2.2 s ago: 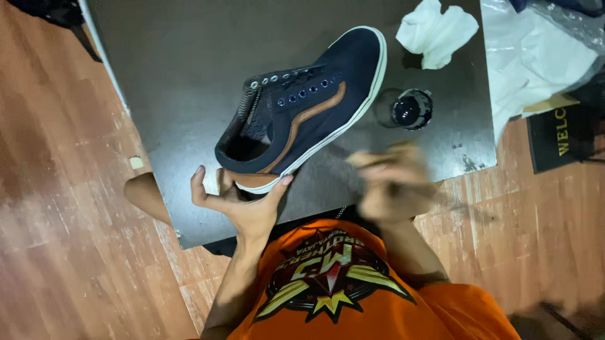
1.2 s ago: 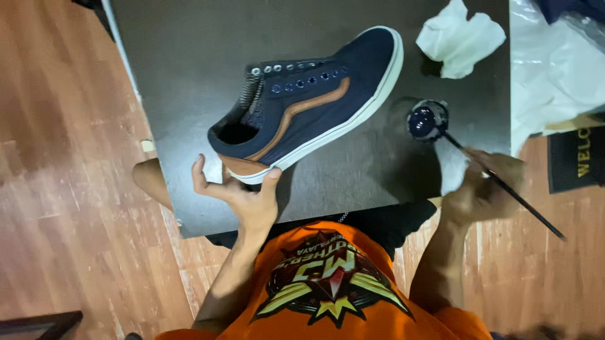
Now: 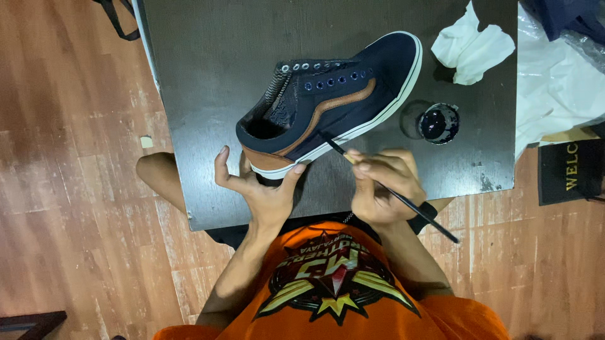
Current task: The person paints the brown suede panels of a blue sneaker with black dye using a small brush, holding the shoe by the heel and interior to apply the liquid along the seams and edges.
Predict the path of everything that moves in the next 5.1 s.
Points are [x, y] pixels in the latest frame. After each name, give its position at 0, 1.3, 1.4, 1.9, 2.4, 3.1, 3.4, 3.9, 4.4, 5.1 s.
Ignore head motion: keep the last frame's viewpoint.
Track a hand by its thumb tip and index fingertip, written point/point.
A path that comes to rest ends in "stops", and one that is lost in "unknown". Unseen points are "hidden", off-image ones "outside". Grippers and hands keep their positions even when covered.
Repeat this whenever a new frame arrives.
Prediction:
navy sneaker with brown stripe: [329, 105] [329, 104] [330, 104] [331, 105] [336, 111] [343, 110] [340, 112] [334, 106] [325, 101] [331, 102]
thin black paintbrush: [389, 188] [356, 215] [374, 199] [363, 211] [388, 215] [404, 192] [451, 164] [534, 182] [479, 167] [528, 182]
left hand: [305, 162]/[227, 147] [302, 166]/[228, 152] [304, 165]/[228, 151] [306, 167]/[233, 151] [308, 174]/[231, 158] [311, 176]/[235, 158] [314, 176]/[234, 159] [302, 165]/[232, 152] [301, 162]/[225, 148] [297, 164]/[233, 149]
right hand: [353, 158]/[354, 168] [320, 189]/[319, 198] [337, 175]/[337, 186] [335, 185]/[330, 193] [359, 177]/[356, 186] [367, 176]/[369, 180] [417, 139]/[424, 145] [503, 150]/[509, 158] [472, 141]/[459, 146] [515, 160]/[512, 159]

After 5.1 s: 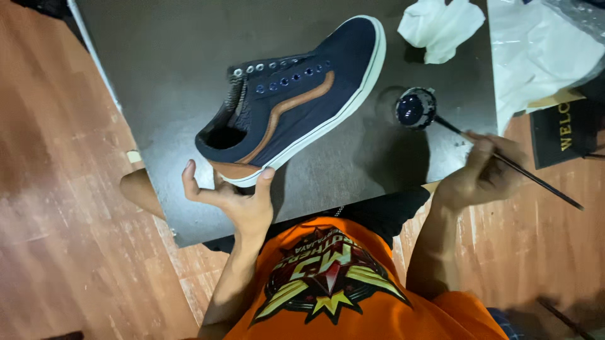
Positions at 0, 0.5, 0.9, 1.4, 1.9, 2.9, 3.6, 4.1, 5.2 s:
thin black paintbrush: [506, 161] [396, 158] [380, 176] [400, 164] [375, 185] [345, 196] [379, 182] [361, 188] [379, 175]
left hand: [267, 171]/[198, 165] [281, 173]/[195, 168] stops
right hand: [491, 139]/[488, 139] [368, 142]/[374, 143] [355, 161]/[356, 162] [373, 143]/[378, 143] [359, 182]/[348, 159] [323, 179]/[315, 183] [349, 162]/[343, 173] [327, 172]/[330, 181] [348, 150]/[344, 159]

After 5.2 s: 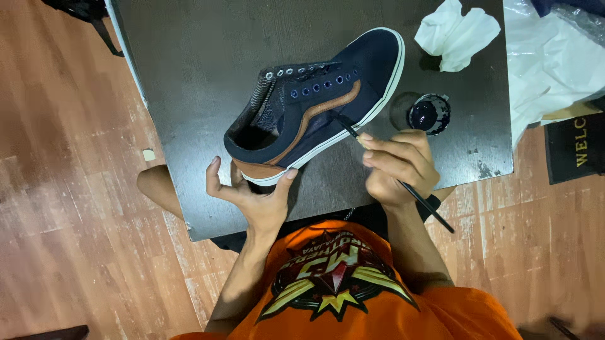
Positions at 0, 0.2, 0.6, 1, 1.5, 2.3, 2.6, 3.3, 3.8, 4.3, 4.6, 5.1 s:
navy sneaker with brown stripe: [316, 106] [315, 106] [317, 107] [315, 107] [315, 107] [316, 107] [317, 106] [320, 110] [323, 111] [321, 110] [309, 112] [297, 97]
thin black paintbrush: [393, 174] [394, 180] [385, 173] [389, 174] [406, 172] [374, 185] [377, 185] [400, 169] [432, 155] [459, 140] [532, 127] [522, 149]
left hand: [296, 170]/[215, 160] [295, 170]/[215, 161] [296, 170]/[216, 160] [297, 170]/[215, 160] [295, 170]/[217, 162] [296, 172]/[217, 162] [295, 171]/[217, 161] [298, 175]/[219, 167] [301, 175]/[222, 166] [298, 174]/[218, 165] [267, 168]/[184, 125] [236, 115]/[161, 28]
right hand: [364, 149]/[359, 157] [362, 161]/[360, 171] [353, 148]/[350, 160] [359, 152]/[353, 157] [382, 143]/[371, 160] [340, 166]/[341, 176] [346, 163]/[346, 173] [369, 142]/[373, 154] [390, 140]/[395, 148] [424, 117]/[419, 126] [536, 113]/[527, 111] [520, 145]/[521, 135]

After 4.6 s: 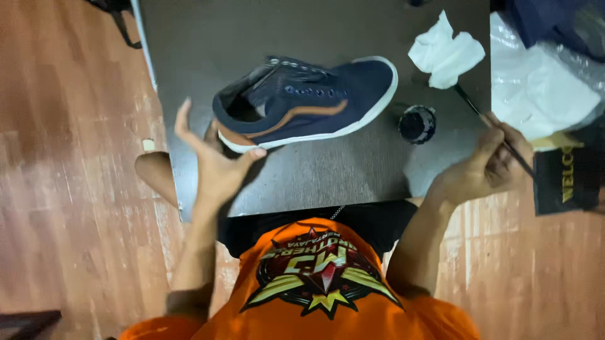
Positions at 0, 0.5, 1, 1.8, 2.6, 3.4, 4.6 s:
navy sneaker with brown stripe: [304, 105] [296, 92] [310, 54] [292, 66] [290, 130] [279, 149] [279, 146]
thin black paintbrush: [499, 138] [496, 164] [485, 164] [494, 168] [452, 171] [385, 174] [366, 167]
left hand: [261, 151]/[191, 103] [238, 101]/[183, 15] outside [224, 58]/[219, 34] [200, 125]/[219, 105] [208, 132]/[215, 108] [210, 128]/[212, 106]
right hand: [502, 126]/[496, 124] [494, 160]/[496, 151] [478, 155]/[482, 152] [481, 157]/[489, 156] [432, 149]/[433, 151] [349, 157]/[360, 165] [334, 148]/[337, 157]

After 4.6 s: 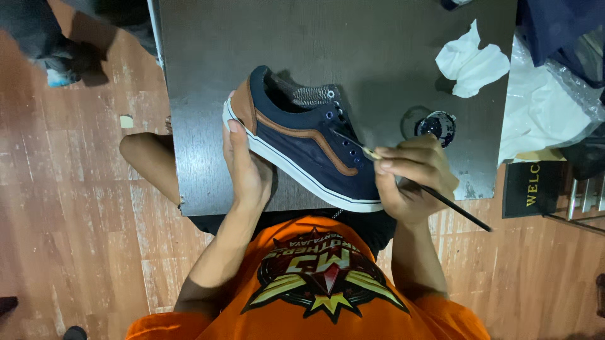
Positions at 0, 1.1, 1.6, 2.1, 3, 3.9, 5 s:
thin black paintbrush: [412, 180] [410, 171] [406, 161] [410, 176] [418, 182] [422, 200] [415, 158]
right hand: [378, 157]/[378, 166] [370, 145]/[373, 156] [361, 139]/[364, 152] [377, 142]/[381, 167] [375, 156]/[376, 168] [377, 171]/[375, 180] [368, 138]/[368, 161]

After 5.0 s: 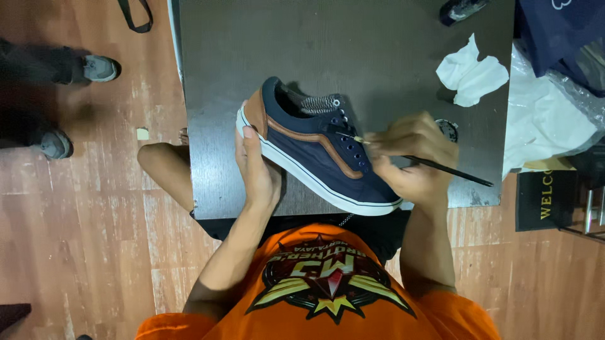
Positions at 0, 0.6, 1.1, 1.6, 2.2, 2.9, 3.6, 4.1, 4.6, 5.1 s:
navy sneaker with brown stripe: [315, 149] [316, 149] [316, 150] [317, 149] [319, 149] [320, 150] [325, 135] [323, 124] [325, 134] [327, 137]
thin black paintbrush: [414, 159] [432, 135] [423, 134] [433, 126] [429, 126] [434, 127] [460, 172] [455, 174] [533, 193] [501, 184]
left hand: [249, 126]/[244, 102] [248, 127]/[246, 103] [247, 127]/[246, 103] [248, 128]/[246, 104] [247, 124]/[244, 102] [250, 123]/[243, 101] [246, 118]/[256, 94] [245, 131]/[243, 104] [256, 161]/[244, 129] [279, 180]/[268, 180]
right hand: [370, 140]/[371, 163] [383, 123]/[387, 127] [380, 121]/[377, 112] [385, 117]/[394, 120] [387, 113]/[391, 122] [390, 115]/[391, 119] [395, 147]/[394, 160] [417, 155]/[419, 160] [526, 181]/[527, 181] [482, 160]/[485, 160]

